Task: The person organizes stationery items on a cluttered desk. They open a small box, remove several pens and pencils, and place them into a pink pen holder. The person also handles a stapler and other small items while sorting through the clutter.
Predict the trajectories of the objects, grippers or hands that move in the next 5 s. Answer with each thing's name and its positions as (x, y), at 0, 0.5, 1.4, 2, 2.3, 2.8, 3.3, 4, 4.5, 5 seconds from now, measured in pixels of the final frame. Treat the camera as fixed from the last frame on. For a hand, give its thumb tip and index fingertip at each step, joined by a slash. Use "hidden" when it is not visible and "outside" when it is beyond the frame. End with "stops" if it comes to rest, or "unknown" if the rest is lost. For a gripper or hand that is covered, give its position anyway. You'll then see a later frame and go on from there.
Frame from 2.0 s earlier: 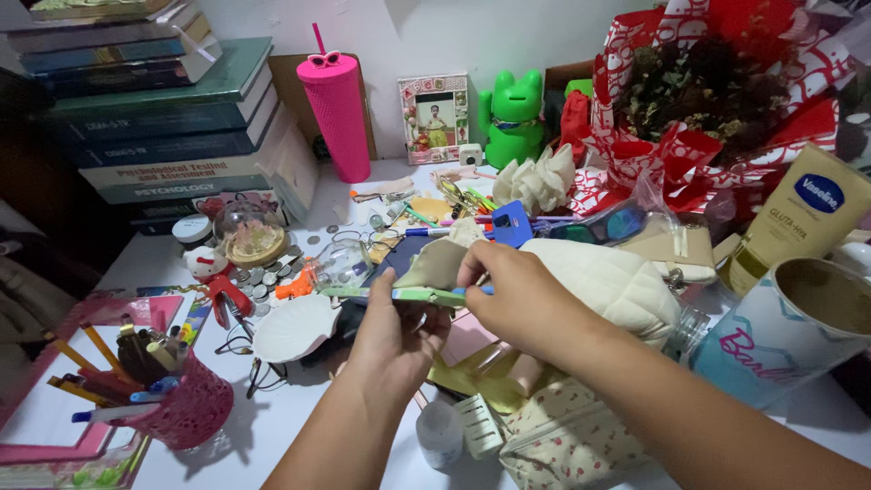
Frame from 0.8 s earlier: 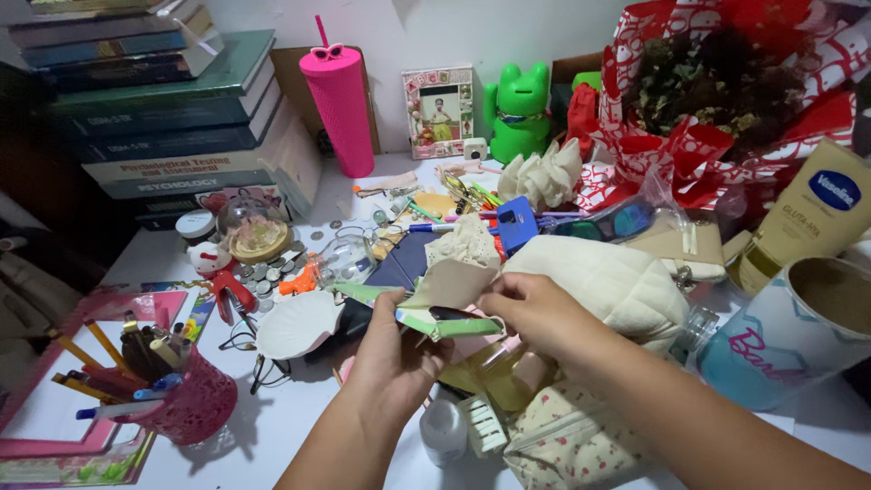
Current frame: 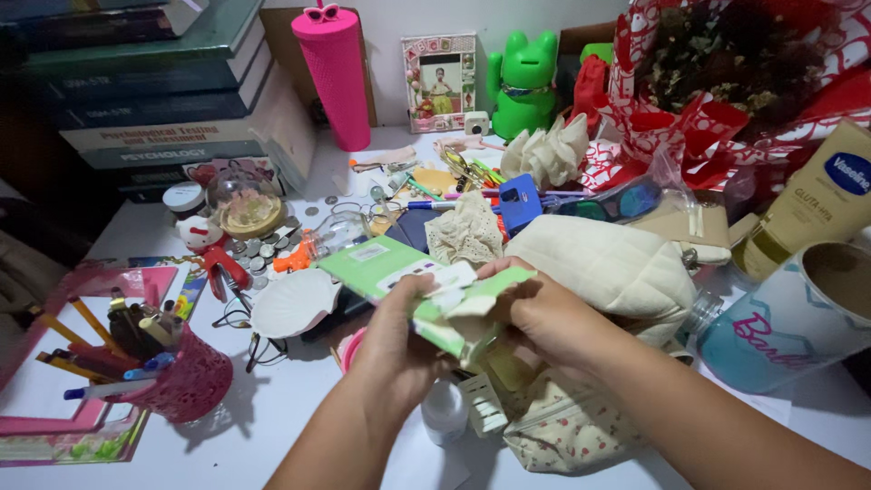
green pastel colored pencil box: (415, 286) (367, 278) (382, 279) (386, 264) (400, 243) (413, 237) (401, 238) (387, 239) (364, 254) (384, 275)
cream lace scrunchie: (465, 231) (461, 230) (537, 267) (530, 289) stops
blue hole punch: (519, 203) (519, 203) (519, 203) (478, 235) (474, 246) (468, 264) (460, 286) stops
bunch of blue and purple colored pencils: (561, 197) (561, 197) (561, 197) (561, 197) (531, 195) (539, 204) (500, 170) (539, 229) (489, 271) (513, 300)
left hand: (429, 284)/(448, 289) (379, 274)/(389, 275) (394, 272)/(404, 276) (402, 256)/(413, 258) (414, 236)/(418, 238) (421, 230)/(429, 232) (386, 233)/(413, 225) (326, 226)/(382, 206) (324, 233)/(383, 214) (368, 248)/(430, 233)
right hand: (485, 304)/(475, 280) (481, 264)/(476, 251) (542, 256)/(537, 227) (503, 238)/(496, 244) (503, 221)/(501, 212) (518, 230)/(513, 220) (505, 185)/(499, 179) (506, 185)/(501, 202) (461, 261)/(456, 266) (425, 285)/(429, 277)

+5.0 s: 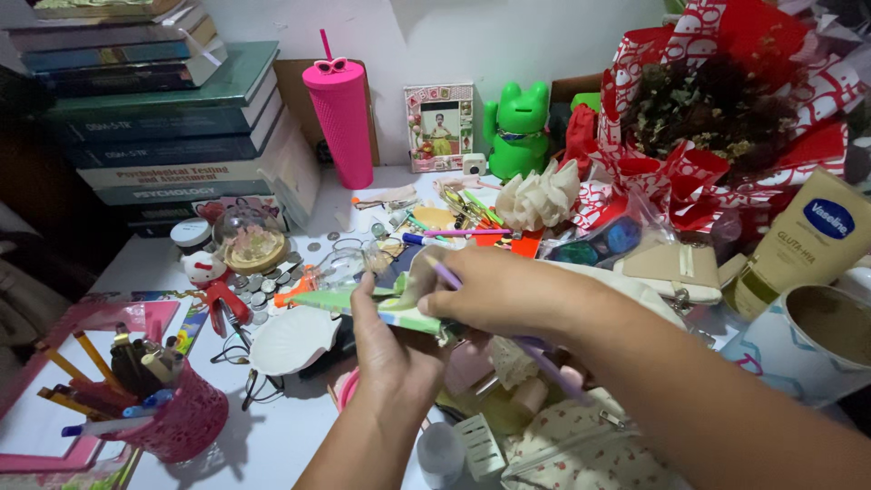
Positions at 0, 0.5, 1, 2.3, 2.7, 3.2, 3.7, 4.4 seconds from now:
green pastel colored pencil box: (378, 302) (383, 309) (394, 315) (397, 305) (394, 305) (385, 308) (381, 319) (378, 321)
bunch of blue and purple colored pencils: (497, 324) (491, 332) (473, 315) (560, 314) (516, 323) (515, 279) (473, 337) (480, 333)
left hand: (364, 277)/(423, 262) (361, 281)/(426, 268) (364, 295)/(426, 274) (344, 286)/(410, 271) (339, 289)/(403, 271) (325, 289)/(391, 269) (346, 296)/(403, 289) (336, 304)/(398, 289)
right hand: (416, 311)/(421, 304) (452, 325)/(458, 320) (445, 278)/(454, 299) (517, 253)/(507, 240) (513, 338)/(496, 322) (510, 296)/(481, 276) (504, 362)/(446, 339) (518, 353)/(469, 329)

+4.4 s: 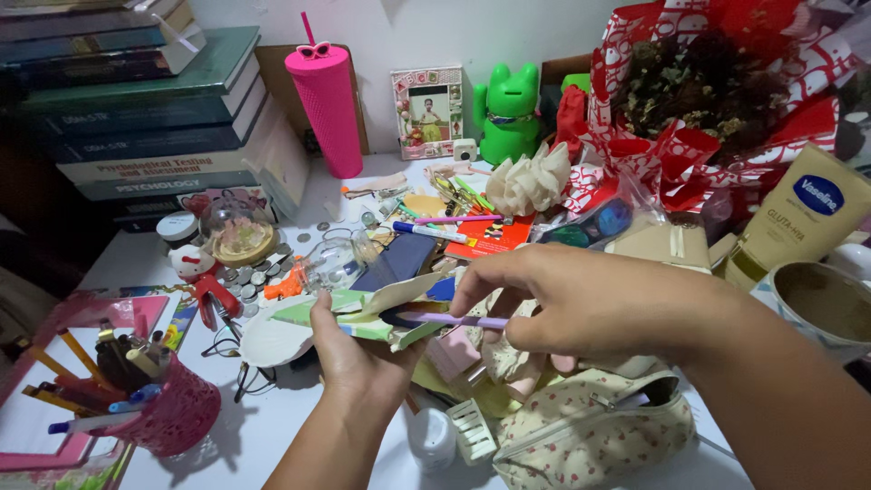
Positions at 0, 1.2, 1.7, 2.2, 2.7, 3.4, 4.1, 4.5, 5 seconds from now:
green pastel colored pencil box: (367, 312) (384, 296) (388, 293) (399, 297) (416, 306) (351, 369) (270, 388) (283, 359) (280, 349)
bunch of blue and purple colored pencils: (456, 320) (442, 296) (455, 297) hidden hidden hidden hidden hidden hidden
small white bottle: (431, 438) (431, 438) (431, 438) (431, 438) (431, 438) (431, 438) hidden hidden (444, 420)
left hand: (324, 296)/(387, 279) (385, 287)/(424, 274) (379, 283)/(419, 271) (394, 293)/(434, 281) (412, 307)/(456, 294) (329, 348)/(368, 358) (266, 427)/(283, 385) (273, 388)/(281, 367) (277, 364)/(281, 344)
right hand: (504, 340)/(455, 317) (455, 290)/(449, 279) (478, 317)/(450, 298) (458, 313)/(476, 290) (457, 315)/(451, 269) (365, 367)/(357, 340) (296, 344)/(294, 351) (296, 323)/(289, 340) (419, 429)/(443, 391)

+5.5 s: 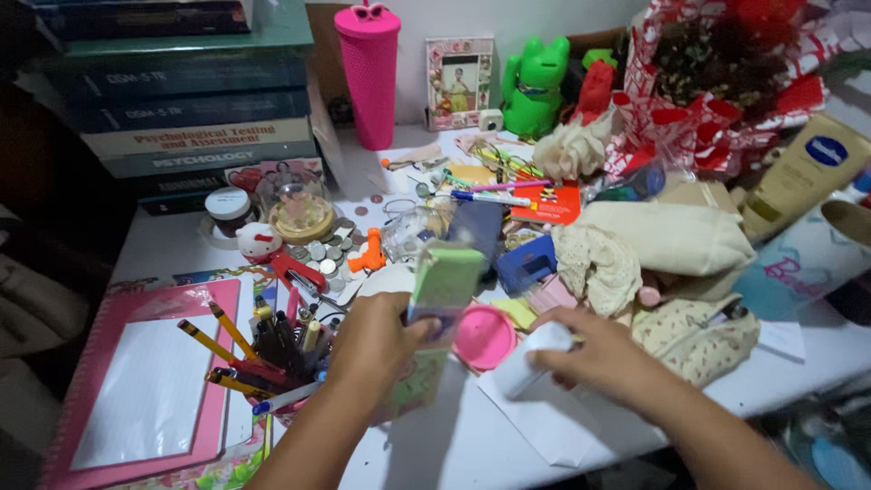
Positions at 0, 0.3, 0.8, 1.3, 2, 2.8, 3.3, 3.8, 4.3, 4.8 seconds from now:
green pastel colored pencil box: (433, 323) (412, 276) (416, 281) (412, 278) (418, 263) (487, 234) (501, 251) (499, 255) (503, 266) (509, 277)
blue hole punch: (527, 263) (527, 263) (527, 263) (527, 263) (535, 267) (631, 230) stops
bunch of blue and purple colored pencils: hidden hidden hidden hidden hidden (500, 223) (507, 235) (499, 238) (504, 248) (508, 258)
small white bottle: (532, 359) (468, 391) (449, 381) stops
white hair claw clip: (606, 364) (606, 364) (592, 362) (524, 338) (454, 344) stops
pink colored pencil: (510, 185) (510, 185) (510, 185) (510, 185) (510, 185) (510, 185) (510, 185) (510, 185) (516, 201) (524, 202)
left hand: (432, 324)/(415, 317) (410, 281)/(391, 274) (414, 289)/(397, 277) (416, 280)/(400, 267) (421, 261)/(406, 247) (487, 222)/(480, 221) (496, 233)/(486, 225) (490, 237)/(464, 215) (497, 245)/(472, 223) (502, 254)/(482, 239)
right hand: (530, 359)/(533, 341) (473, 402)/(459, 362) (556, 358)/(545, 307) (518, 351)/(500, 316) (554, 272)/(550, 254) (649, 241)/(653, 225) (583, 220)/(583, 206) (534, 205)/(521, 187) (534, 210)/(524, 194) (548, 215)/(548, 207)

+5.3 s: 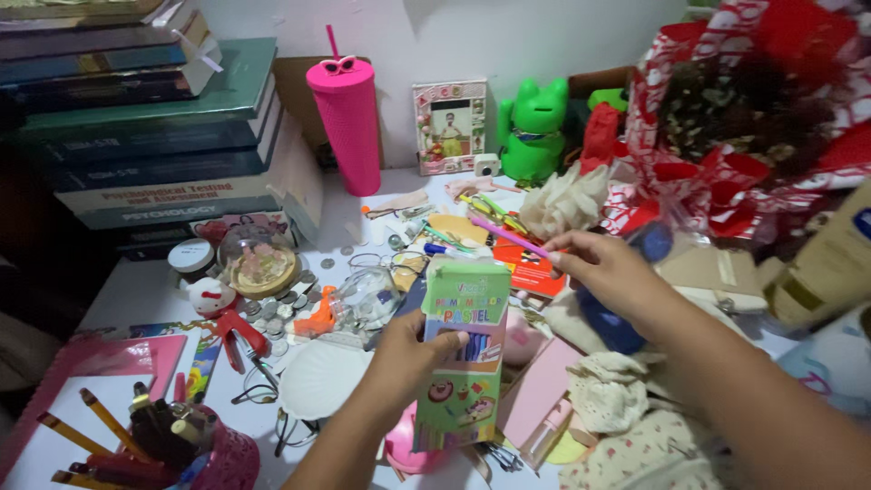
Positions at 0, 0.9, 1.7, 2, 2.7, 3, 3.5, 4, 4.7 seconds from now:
green pastel colored pencil box: (461, 354) (510, 366) (516, 376) (518, 377) (516, 377) (519, 380) (511, 379) stops
bunch of blue and purple colored pencils: (475, 347) (521, 367) (523, 378) (523, 380) (518, 383) (521, 386) (513, 382) (504, 378) (515, 378)
pink colored pencil: (519, 241) (638, 206) (608, 242) (582, 243) (589, 259) (588, 272) (545, 302) (525, 335) (501, 375)
left hand: (463, 338)/(464, 331) (515, 354)/(522, 346) (513, 368)/(520, 356) (514, 365)/(518, 358) (506, 368)/(509, 355) (509, 372)/(511, 360) (501, 367)/(501, 356) (492, 364)/(495, 355) (486, 377)/(496, 372)
right hand: (555, 262)/(547, 258) (625, 225)/(636, 187) (583, 266)/(582, 250) (558, 285)/(561, 270) (554, 308)/(553, 287) (611, 238)/(619, 202) (541, 308)/(547, 292) (518, 320)/(520, 314) (528, 317)/(528, 315)

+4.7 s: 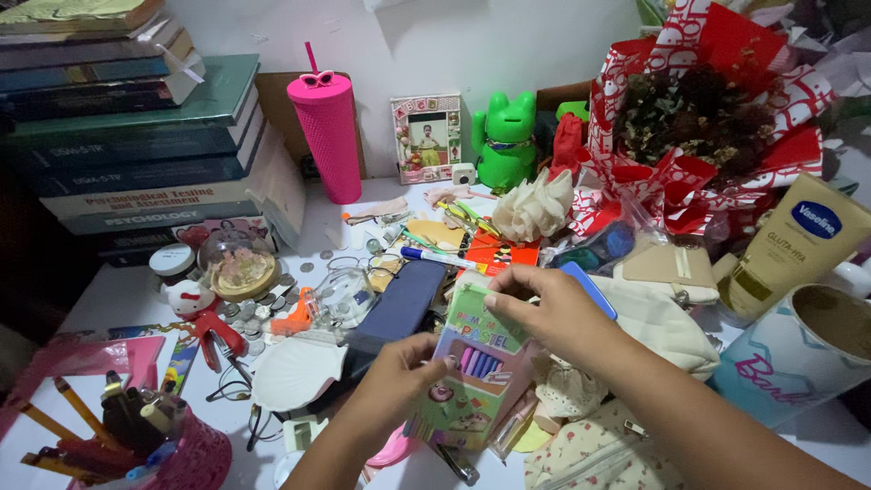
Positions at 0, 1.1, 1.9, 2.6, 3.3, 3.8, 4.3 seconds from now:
green pastel colored pencil box: (471, 361) (481, 357) (478, 287) (488, 334) (465, 329) (474, 321) (475, 327)
bunch of blue and purple colored pencils: (480, 363) (486, 359) hidden hidden (469, 317) (478, 312) (480, 318)
green and yellow colored pencils: (470, 216) (470, 216) (470, 216) (470, 216) (470, 216) (478, 210) (502, 184)
left hand: (453, 362)/(464, 359) (461, 347)/(467, 345) (443, 317)/(439, 306) (489, 339)/(486, 320) (461, 304)/(461, 300) (473, 300)/(473, 300) (475, 305)/(476, 304)
right hand: (488, 303)/(491, 302) (497, 318)/(498, 303) (529, 305)/(513, 285) (522, 295)/(511, 288) (495, 238)/(490, 223) (508, 233)/(512, 228) (531, 204)/(530, 212)

